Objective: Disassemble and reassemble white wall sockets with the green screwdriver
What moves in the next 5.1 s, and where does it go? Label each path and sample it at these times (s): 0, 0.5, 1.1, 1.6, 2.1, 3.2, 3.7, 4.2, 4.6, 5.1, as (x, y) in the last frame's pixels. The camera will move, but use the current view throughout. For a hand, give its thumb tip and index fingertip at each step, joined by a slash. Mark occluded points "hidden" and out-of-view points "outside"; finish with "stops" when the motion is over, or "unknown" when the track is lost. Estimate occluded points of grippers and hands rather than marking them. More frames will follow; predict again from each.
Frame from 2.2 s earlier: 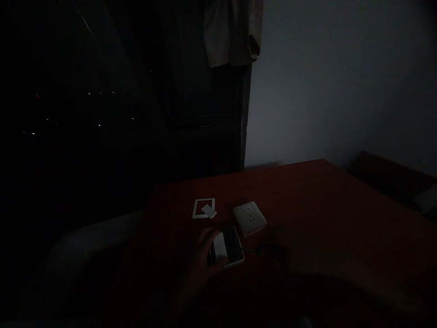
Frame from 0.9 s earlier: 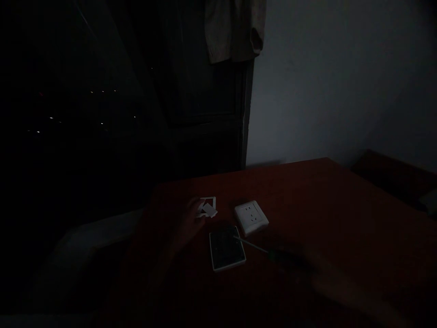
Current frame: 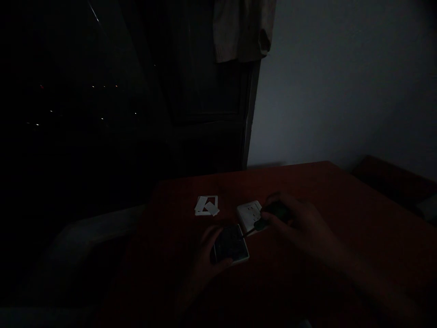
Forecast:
green-handled screwdriver: (262, 223) (253, 223) (247, 216) stops
right hand: (266, 214)/(265, 208) (248, 214)/(257, 210) (241, 201)/(248, 196) (239, 202)/(246, 199) (243, 208)/(243, 200) (242, 208)/(246, 199) (244, 205)/(251, 201) (252, 213)/(247, 203) (249, 211)/(245, 201) (251, 220)/(241, 203)

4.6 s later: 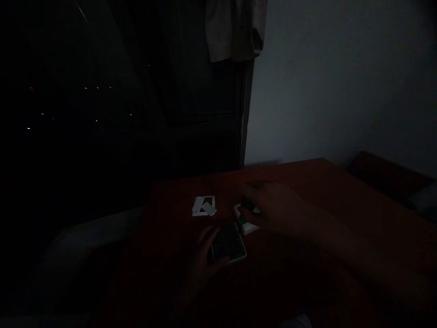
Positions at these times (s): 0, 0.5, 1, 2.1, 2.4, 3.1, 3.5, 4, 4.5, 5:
green-handled screwdriver: (244, 216) (243, 215) (244, 216) (246, 216) (248, 216) (271, 220) (271, 225) (269, 220) (242, 221) (231, 222)
left hand: (223, 256)/(220, 229) (223, 256)/(220, 228) (224, 256)/(220, 229) (223, 256)/(221, 229) (228, 246)/(234, 235) (236, 237)/(240, 239) (237, 238)/(240, 239) (195, 238)/(199, 238) (186, 249)/(192, 245) (223, 263)/(215, 230)
right hand: (244, 210)/(240, 200) (246, 218)/(236, 202) (243, 210)/(243, 200) (253, 221)/(234, 196) (252, 211)/(242, 201) (290, 221)/(274, 215) (290, 224)/(274, 218) (285, 218)/(274, 211) (256, 222)/(245, 213) (228, 218)/(231, 209)

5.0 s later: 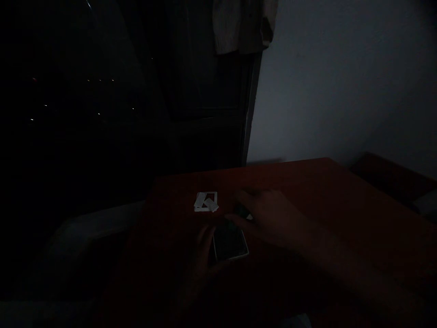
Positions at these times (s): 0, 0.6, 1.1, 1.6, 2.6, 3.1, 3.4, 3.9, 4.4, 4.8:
green-handled screwdriver: (234, 220) (227, 221) (227, 220) (222, 216) (226, 217) stops
right hand: (232, 216)/(235, 206) (216, 209)/(219, 198) (215, 206)/(226, 201) (219, 224)/(210, 204) (216, 213)/(221, 202) (222, 218)/(215, 205) (221, 211)/(219, 199) (224, 222)/(215, 205) (230, 229)/(210, 204) (227, 227)/(210, 206)

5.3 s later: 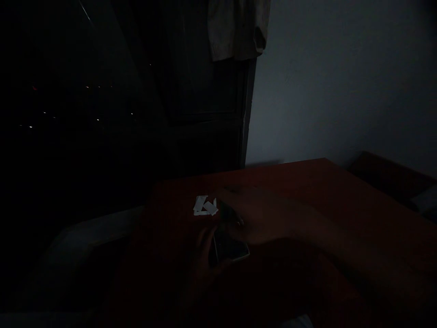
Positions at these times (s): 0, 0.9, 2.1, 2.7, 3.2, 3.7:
green-handled screwdriver: (226, 218) (237, 217) (278, 228) (277, 228) (270, 224) (253, 220)
left hand: (225, 256)/(215, 226) (225, 256)/(216, 227) (217, 242)/(219, 247) (220, 246)/(220, 249) (218, 241)/(219, 246) (220, 240)/(221, 246)
right hand: (226, 226)/(213, 203) (251, 216)/(235, 206) (290, 224)/(285, 217) (288, 225)/(283, 217) (280, 221)/(276, 213) (259, 217)/(257, 209)

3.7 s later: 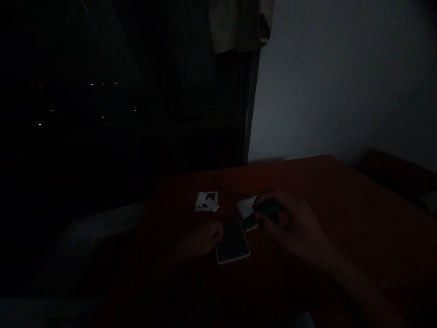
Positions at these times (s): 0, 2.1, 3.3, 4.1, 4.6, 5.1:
green-handled screwdriver: (252, 219) (233, 220) (235, 220) (240, 222) (264, 220) (268, 222)
right hand: (259, 216)/(256, 207) (237, 225)/(227, 209) (246, 223)/(230, 209) (248, 217)/(239, 208) (277, 213)/(272, 206) (279, 214)/(275, 210)

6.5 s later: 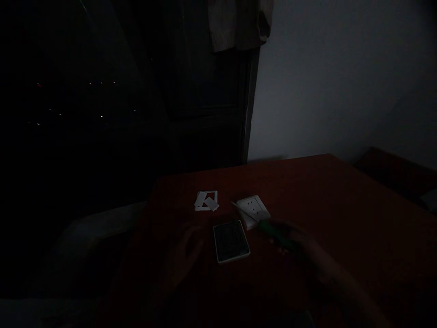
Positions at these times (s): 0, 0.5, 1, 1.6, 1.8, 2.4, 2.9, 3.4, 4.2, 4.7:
green-handled screwdriver: (266, 227) (256, 233) (253, 233) (252, 232) (250, 232) (249, 232) (255, 223) (245, 219) (238, 225) (236, 228)
dark square switch module: (231, 240) (233, 242) (236, 245) (225, 234) (211, 225) (204, 220) (214, 233) (222, 236) stops
white plastic back box: (232, 247) (236, 242) (237, 242) (237, 247) (234, 244) (236, 245) (238, 233) (230, 225) hidden hidden
left hand: (197, 240)/(201, 229) (230, 261)/(233, 229) (232, 265)/(237, 230) (225, 248)/(225, 217) (212, 235)/(210, 210) (205, 228)/(201, 208) (218, 244)/(219, 214) (225, 249)/(215, 201) unknown
right hand: (283, 230)/(272, 223) (257, 241)/(253, 241) (255, 242)/(252, 243) (251, 242)/(247, 233) (249, 244)/(246, 235) (255, 251)/(246, 236) (257, 239)/(253, 236) (251, 234)/(248, 231) (244, 239)/(239, 234) (243, 241)/(237, 235)

